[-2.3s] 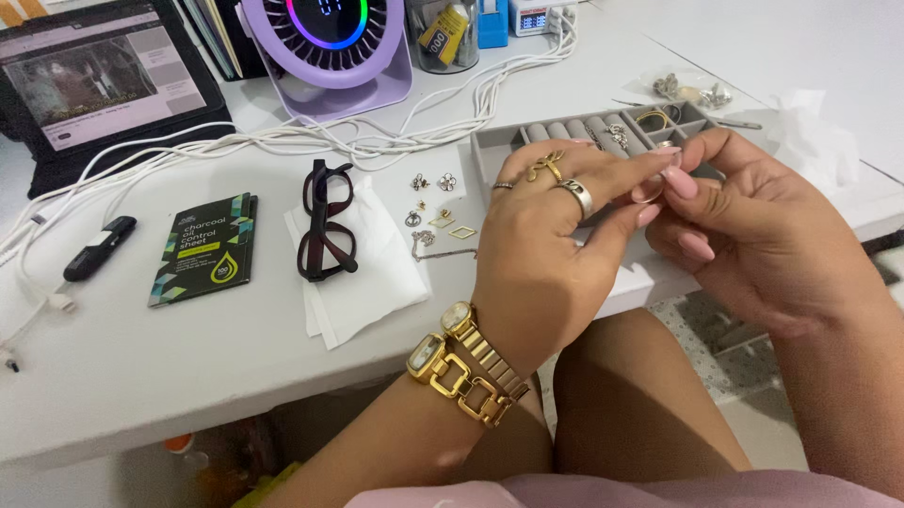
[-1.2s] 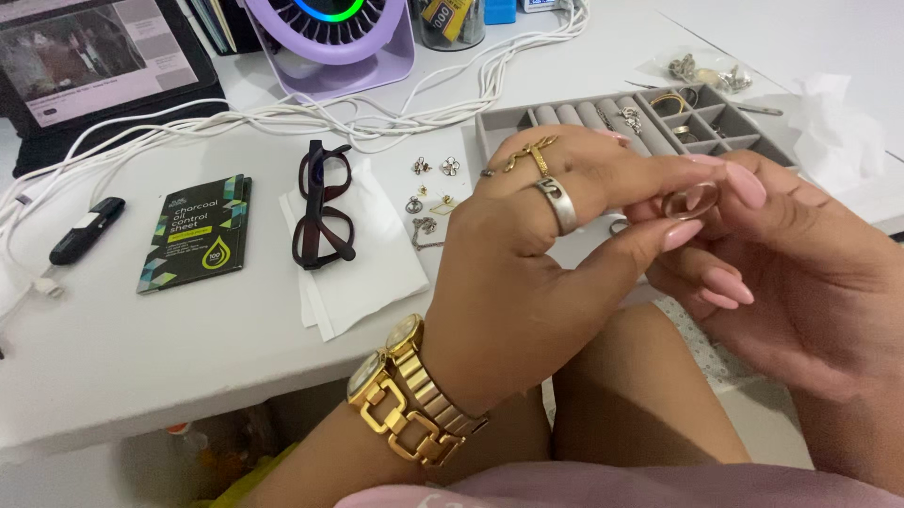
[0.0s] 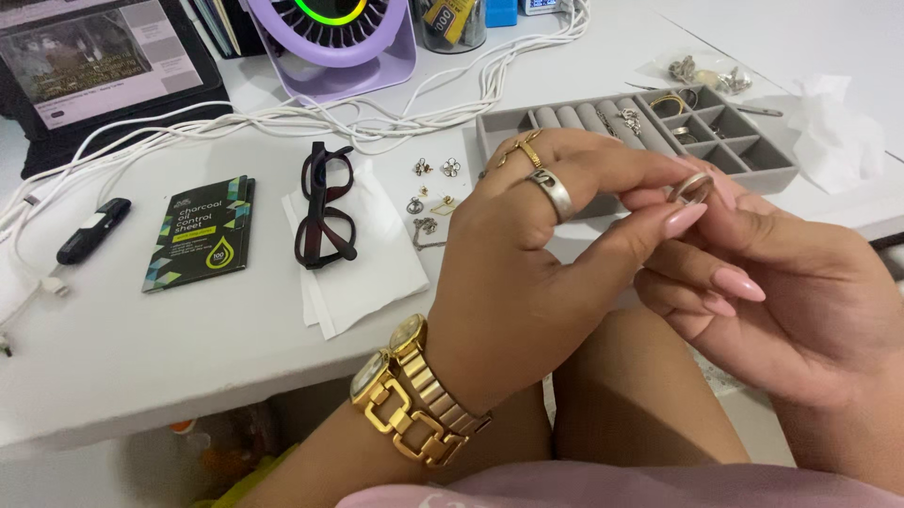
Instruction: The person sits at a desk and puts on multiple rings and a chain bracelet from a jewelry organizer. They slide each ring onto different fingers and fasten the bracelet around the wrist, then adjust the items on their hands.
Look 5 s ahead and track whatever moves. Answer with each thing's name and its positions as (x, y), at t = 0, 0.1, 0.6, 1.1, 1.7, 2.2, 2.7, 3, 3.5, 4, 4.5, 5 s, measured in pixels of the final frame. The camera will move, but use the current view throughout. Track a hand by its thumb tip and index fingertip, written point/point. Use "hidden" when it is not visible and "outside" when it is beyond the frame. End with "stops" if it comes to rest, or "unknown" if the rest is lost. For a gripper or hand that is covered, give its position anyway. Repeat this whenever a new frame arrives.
plain silver band ring: (692, 188) (692, 188) (689, 188) (653, 188) (670, 176) (700, 165) (672, 192) (622, 234) (614, 244) (603, 228) (585, 250) (586, 252)
left hand: (667, 219)/(668, 185) (671, 218)/(667, 184) (664, 206)/(662, 182) (664, 194)/(637, 164) (648, 187)/(641, 186) (605, 162)/(616, 181) (479, 90)/(631, 109) (467, 87)/(663, 90) (443, 85)/(682, 75) (682, 316)/(755, 251) (683, 371)/(684, 205) (695, 372)/(698, 212)
right hand: (729, 192)/(653, 206) (726, 191)/(654, 198) (726, 191)/(683, 199) (693, 205)/(717, 166) (693, 198)/(673, 148) (720, 183)/(700, 171) (694, 197)/(676, 188) (655, 247)/(636, 239) (637, 264)/(611, 257) (753, 221)/(715, 175) (830, 168)/(806, 157) (841, 179)/(836, 150)

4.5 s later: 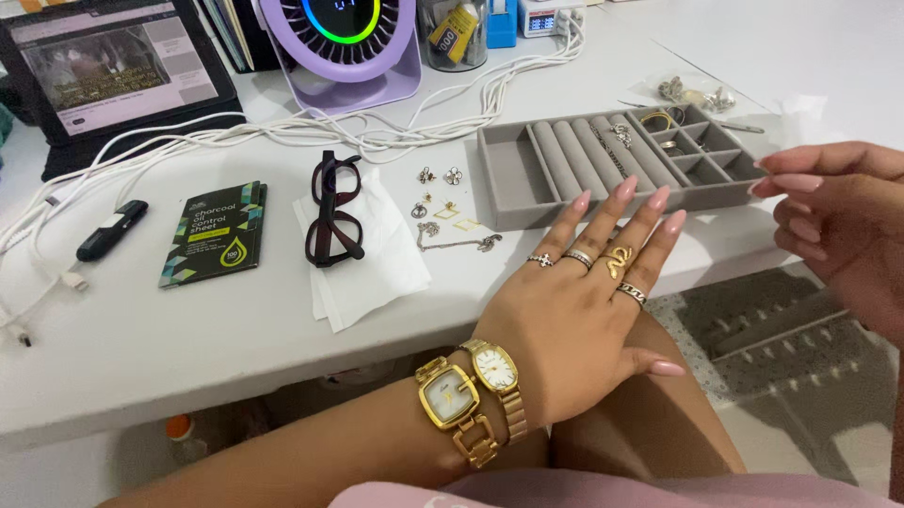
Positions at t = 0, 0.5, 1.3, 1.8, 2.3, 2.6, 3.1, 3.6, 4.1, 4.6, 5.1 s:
plain silver band ring: (581, 255) (582, 257) (574, 252) (573, 251) (583, 260) (593, 274) (585, 275) (650, 273) (683, 275) (712, 294) (706, 299)
wide silver ring: hidden hidden hidden hidden (752, 136) (673, 177) (619, 214) (608, 239) (630, 237) (646, 256) (652, 268)
left hand: (672, 368)/(671, 214) (683, 369)/(683, 220) (686, 358)/(682, 221) (680, 352)/(685, 217) (672, 376)/(689, 252) (671, 398)/(686, 355) (663, 400)/(659, 372) (721, 427)/(684, 399) (743, 446)/(660, 416) (769, 486)/(676, 441) (769, 459)/(732, 432)
right hand: (804, 182)/(782, 172) (815, 192)/(810, 167) (719, 180)/(751, 189) (789, 135)/(788, 143) (780, 140)/(778, 127) (708, 182)/(701, 124) (645, 218)/(629, 171) (623, 229)/(604, 184) (656, 242)/(622, 242) (673, 268)/(638, 243) (702, 269)/(645, 253)

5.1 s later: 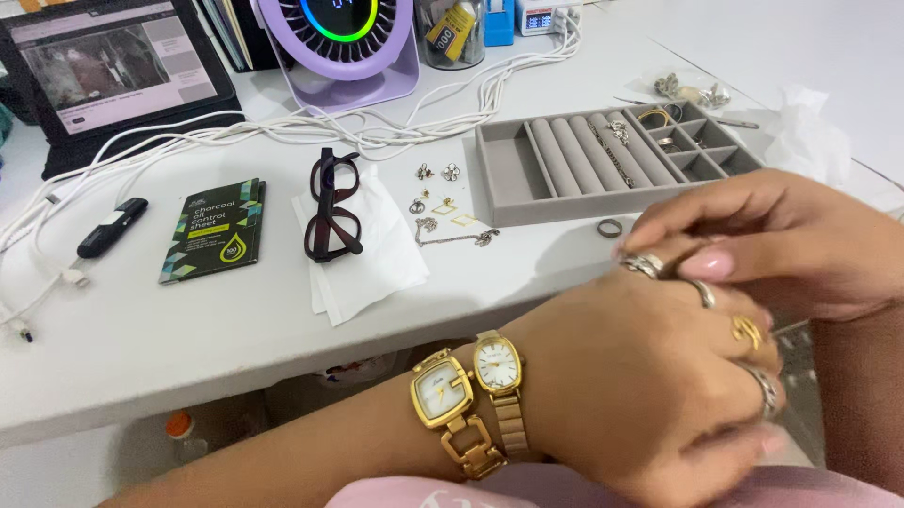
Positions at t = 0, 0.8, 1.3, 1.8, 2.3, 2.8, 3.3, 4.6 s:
silver double-band ring: hidden hidden hidden (710, 96) (633, 163) (626, 164) (610, 162) (637, 172)
left hand: (764, 450)/(728, 423) (617, 271)/(734, 237) (603, 265)/(684, 207) (629, 205)/(628, 167) (637, 185)/(614, 173) (619, 165)/(610, 179) (617, 184)/(615, 165) (667, 215)/(658, 197)
right hand: (700, 263)/(643, 247) (737, 138)/(736, 123) (715, 140)/(712, 133) (725, 116)/(724, 111) (655, 176)/(643, 169) (658, 174)/(649, 172) (659, 172)/(634, 147) (656, 190)/(635, 159)

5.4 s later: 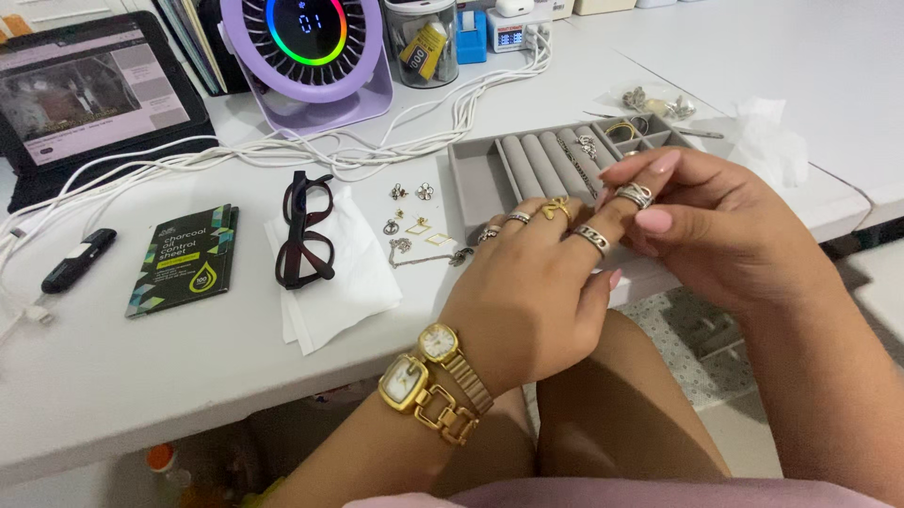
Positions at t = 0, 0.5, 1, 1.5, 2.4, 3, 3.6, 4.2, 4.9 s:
silver double-band ring: (631, 198) (631, 203) (653, 223) (654, 227) (665, 237) (642, 250) (654, 276) (660, 283) (657, 288)
thin silver infinity ring: (640, 190) (638, 189) (643, 152) (623, 181) (627, 197) (641, 149) (584, 204) (569, 223) (584, 217)
left hand: (605, 280)/(628, 197) (597, 277)/(630, 206) (627, 299)/(680, 208) (624, 311)/(662, 225) (629, 319)/(694, 224) (624, 306)/(668, 246) (625, 346)/(675, 284) (622, 353)/(681, 286) (630, 354)/(678, 297)
right hand: (642, 212)/(611, 172) (659, 189)/(637, 180) (661, 168)/(655, 116) (648, 200)/(628, 136) (643, 187)/(622, 140) (666, 151)/(668, 97) (607, 207)/(598, 140) (591, 228)/(567, 147) (604, 221)/(593, 128)

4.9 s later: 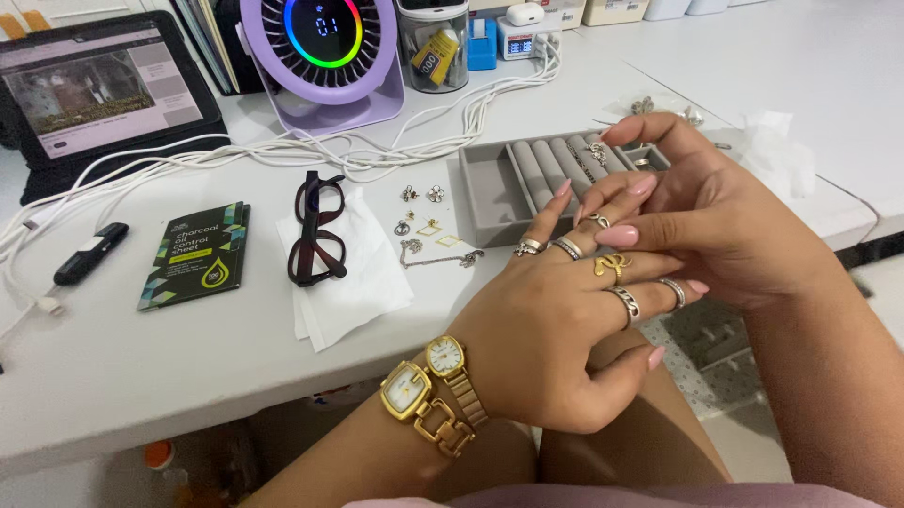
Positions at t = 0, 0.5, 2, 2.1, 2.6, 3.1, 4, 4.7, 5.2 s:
silver double-band ring: (674, 292) (673, 313) (739, 380) (739, 360) (689, 276) (678, 265) (677, 177) (589, 243) (595, 247)
thin silver infinity ring: (599, 222) (623, 205) (594, 263) (598, 253) (528, 241) (521, 243) (529, 246) (538, 248) (539, 249)
left hand: (646, 357)/(695, 302) (641, 369)/(673, 331) (709, 432)/(719, 407) (699, 410)/(721, 376) (635, 344)/(710, 274) (634, 337)/(713, 248) (632, 326)/(698, 260) (640, 338)/(715, 286) (638, 342)/(702, 294)
right hand: (620, 225)/(609, 134) (654, 196)/(641, 122) (615, 275)/(572, 184) (651, 215)/(620, 144) (693, 200)/(685, 160) (709, 184)/(688, 173) (710, 159)/(684, 142) (603, 238)/(588, 200) (620, 251)/(582, 177)

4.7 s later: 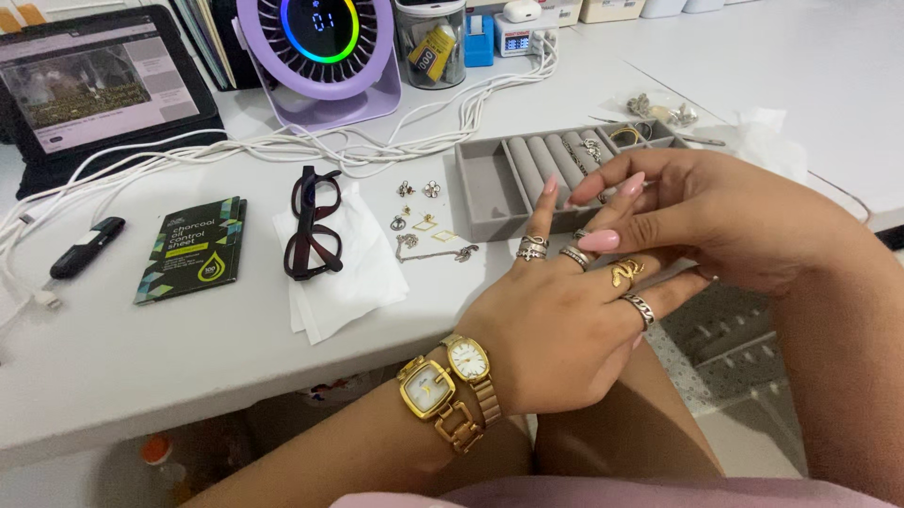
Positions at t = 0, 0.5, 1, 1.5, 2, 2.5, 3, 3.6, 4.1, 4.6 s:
silver double-band ring: (585, 236) (590, 240) (586, 245) (592, 244) (596, 243) (652, 195) (636, 196) (590, 248) (582, 245) (577, 248)
left hand: (633, 329)/(707, 277) (632, 333)/(695, 285) (630, 337)/(670, 304) (630, 340)/(652, 319) (626, 352)/(648, 335) (613, 367)/(608, 372) (615, 357)/(614, 361) (620, 365)/(616, 362) (613, 381)/(587, 370) (620, 385)/(594, 363)
right hand: (598, 231)/(583, 193) (614, 243)/(578, 171) (608, 251)/(569, 170) (613, 258)/(575, 169) (617, 253)/(584, 156) (671, 194)/(647, 124) (667, 196)/(641, 187) (610, 253)/(587, 175) (597, 264)/(572, 156) (594, 270)/(561, 154)

